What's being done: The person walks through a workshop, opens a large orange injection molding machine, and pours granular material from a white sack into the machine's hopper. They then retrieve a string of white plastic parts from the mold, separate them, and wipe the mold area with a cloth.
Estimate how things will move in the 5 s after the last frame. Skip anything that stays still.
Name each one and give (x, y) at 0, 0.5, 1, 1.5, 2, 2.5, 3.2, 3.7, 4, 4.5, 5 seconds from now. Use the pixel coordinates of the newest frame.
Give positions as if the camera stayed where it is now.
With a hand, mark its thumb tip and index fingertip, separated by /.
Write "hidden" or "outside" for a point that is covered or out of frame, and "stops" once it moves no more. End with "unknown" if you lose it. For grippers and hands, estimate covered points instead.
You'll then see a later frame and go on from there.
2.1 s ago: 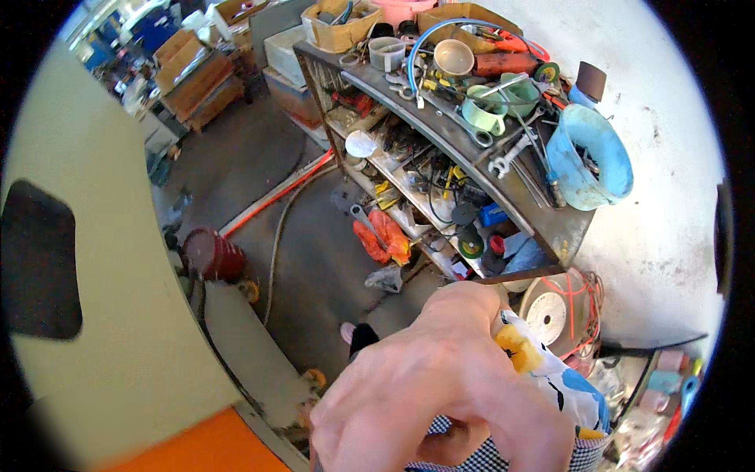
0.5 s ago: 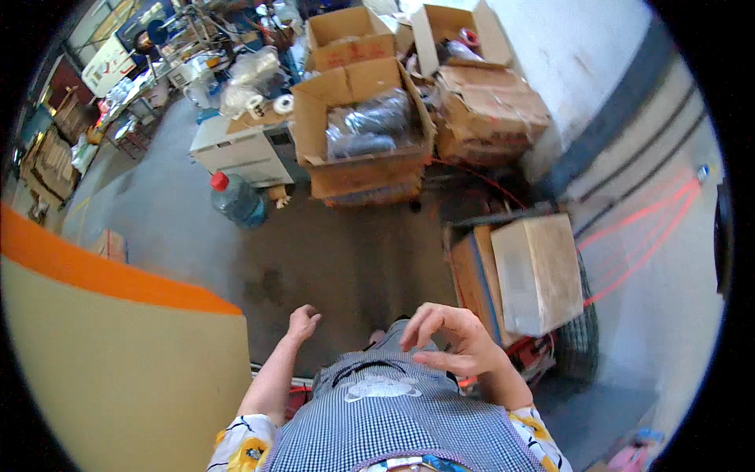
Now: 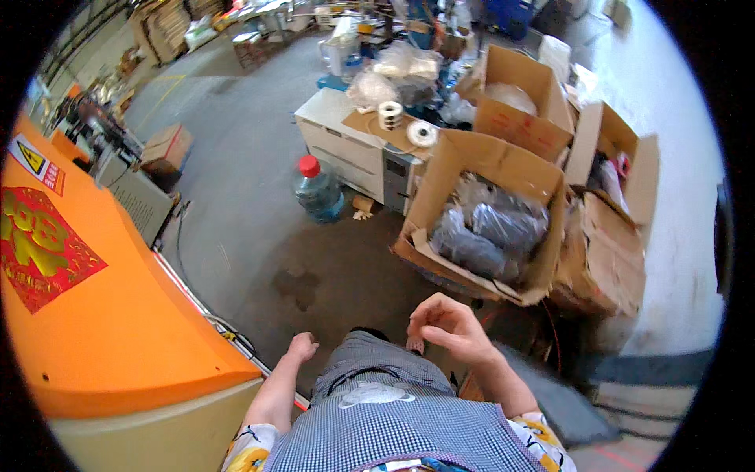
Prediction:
left hand: (319, 346)/(313, 341) (273, 276)/(269, 275) (224, 270)/(222, 272) (173, 213)/(182, 220) (154, 208)/(155, 214) (155, 263)/(157, 268) (73, 300)/(70, 296) (61, 290)/(59, 288) (59, 303)/(56, 303) (54, 307)/(55, 306) (51, 324)/(53, 324)
right hand: (427, 334)/(420, 321) (238, 14)/(231, 4) (188, 76)/(175, 88) (154, 146)/(151, 146) (135, 160)/(133, 162) (104, 202)/(103, 205) (64, 288)/(61, 291) (62, 298)/(62, 306) (50, 297)/(53, 306) (55, 309)/(57, 310) (55, 327)/(56, 330)

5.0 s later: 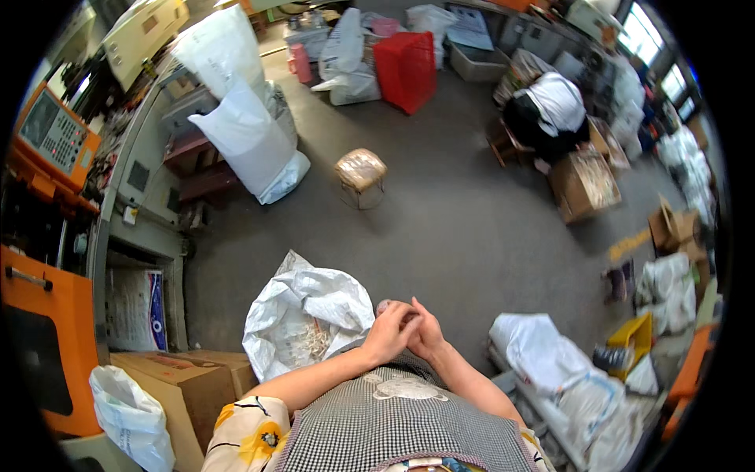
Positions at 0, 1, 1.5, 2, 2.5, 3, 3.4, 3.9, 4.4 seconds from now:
orange sliding machine door with window: (41, 342) (41, 342) (41, 342) (41, 342) (34, 341) (45, 364) (50, 373) (43, 365) (34, 366)
handful of small metal inserts: hidden hidden hidden hidden hidden hidden (82, 246) (67, 248) hidden
left hand: (423, 321)/(421, 321) (303, 291)/(306, 299) (248, 280)/(255, 285) (92, 281)/(89, 296) (50, 298)/(47, 309) (53, 320)/(50, 331) (55, 329)/(54, 338) (49, 322)/(45, 334) (41, 319)/(37, 328)
right hand: (419, 301)/(396, 306) (253, 157)/(252, 163) (171, 191)/(171, 195) (104, 223)/(107, 226) (84, 242)/(81, 242) (85, 248)/(83, 249) (82, 244)/(81, 244) (66, 244)/(66, 248) (38, 278)/(39, 282)

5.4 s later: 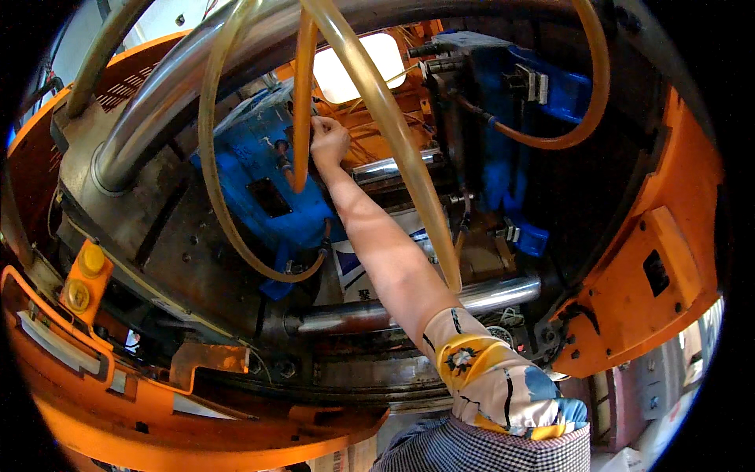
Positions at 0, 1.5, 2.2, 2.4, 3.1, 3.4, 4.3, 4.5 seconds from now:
orange sliding machine door with window: (142, 439) (140, 423) (139, 434) (142, 434) (147, 442) (144, 449) (148, 446) (148, 444)
handful of small metal inserts: hidden (342, 177) (336, 150) (337, 157) (326, 145) (326, 144) (328, 143) (331, 148)
left hand: (267, 466)/outside (259, 461)/(233, 463) (262, 464)/outside (262, 460)/outside (263, 463)/outside (266, 464)/outside (266, 462)/outside (265, 462)/outside
right hand: (316, 120)/(317, 121) (354, 160)/(349, 152) (339, 137)/(337, 142) (334, 138)/(333, 142) (324, 137)/(329, 140) (322, 133)/(327, 139) (328, 147)/(329, 139) (325, 150)/(324, 141)

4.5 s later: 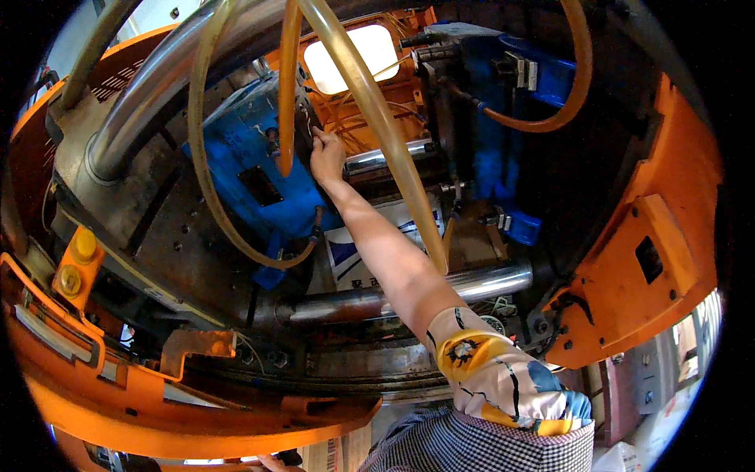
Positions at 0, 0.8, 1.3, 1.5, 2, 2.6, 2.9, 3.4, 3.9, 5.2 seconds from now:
orange sliding machine door with window: (142, 437) (138, 422) (140, 430) (140, 432) (139, 436) (142, 441) (143, 441) (143, 440) (166, 417) (165, 408)
handful of small metal inserts: (323, 137) (334, 158) (334, 162) (334, 161) (333, 153) (332, 149) (329, 148) hidden hidden hidden
left hand: (257, 453)/outside (253, 451)/(228, 454) (255, 452)/(230, 455) (255, 454)/(229, 456) (256, 456)/(225, 458) (257, 456)/(224, 465) (257, 456)/(224, 466) (258, 453)/(229, 458) (254, 450)/(232, 453) (253, 448)/(231, 451)
right hand: (318, 138)/(316, 130) (338, 146)/(337, 150) (337, 149)/(331, 148) (339, 149)/(336, 146) (332, 148)/(334, 148) (328, 147)/(330, 147) (329, 147)/(333, 148) (329, 161)/(325, 152) (411, 322)/(403, 311) (468, 328)/(467, 322)

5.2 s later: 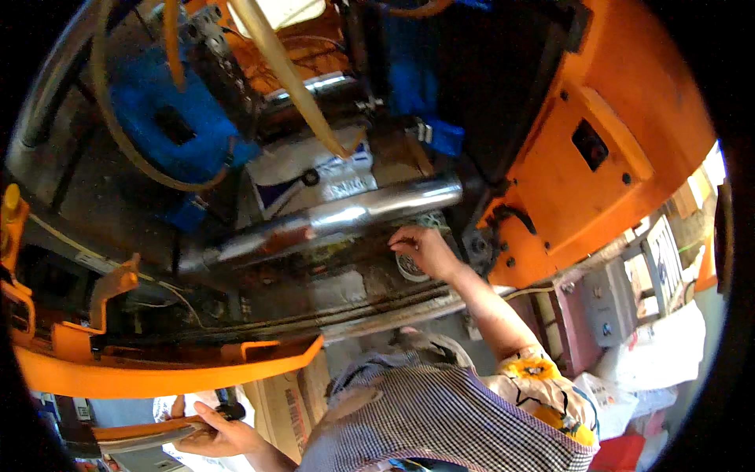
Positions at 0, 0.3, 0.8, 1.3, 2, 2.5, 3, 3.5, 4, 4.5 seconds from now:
orange sliding machine door with window: (104, 378) (96, 381) (107, 427) (116, 435) (86, 333) (56, 254) (87, 199) (176, 163) (247, 196) (246, 172)
translucent yellowish hose: (287, 77) (287, 77) (287, 77) (287, 77) (287, 77) outside outside hidden hidden hidden
left hand: (193, 405)/(175, 414) (194, 405)/(176, 416) (196, 407)/(161, 439) (202, 410)/(172, 442) (218, 404)/(221, 406) (256, 408)/(252, 410) (374, 386)/(363, 393) (520, 335)/(507, 348) (571, 310)/(558, 328) (575, 303)/(566, 295)
right hand: (397, 247)/(395, 242) (281, 131)/(284, 133) (252, 97)/(259, 100) (254, 95)/(258, 101) (263, 122)/(255, 110) (332, 119)/(346, 76) (479, 263)/(510, 228) (517, 361)/(522, 354) (544, 350)/(550, 350) (536, 353)/(544, 352)

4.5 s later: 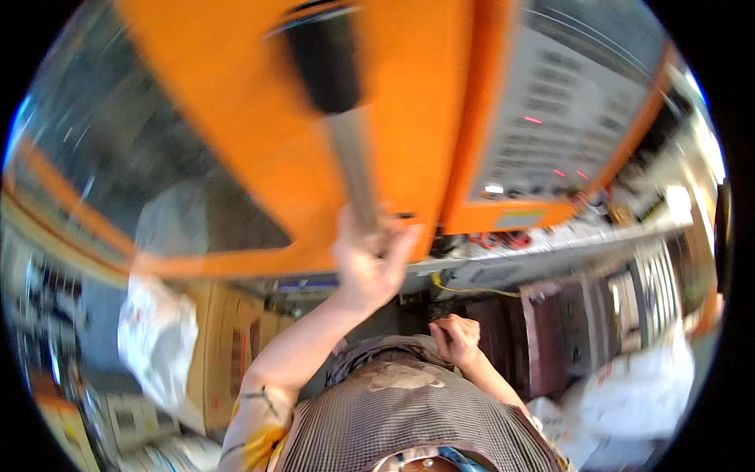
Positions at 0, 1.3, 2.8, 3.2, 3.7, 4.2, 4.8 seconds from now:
orange sliding machine door with window: (212, 124) (144, 218) stops
left hand: (409, 229)/(391, 214) (287, 415)/(274, 408) (173, 389)/(166, 394) (210, 429)/(212, 448) (215, 430)/(229, 432) (218, 432)/(234, 433) (222, 431)/(234, 432)
right hand: (432, 326)/(440, 326) (311, 382)/(302, 381) (175, 300)/(170, 287) (222, 301)/(218, 283) (225, 282)/(237, 282) (226, 280)/(239, 276) (234, 280)/(247, 278)

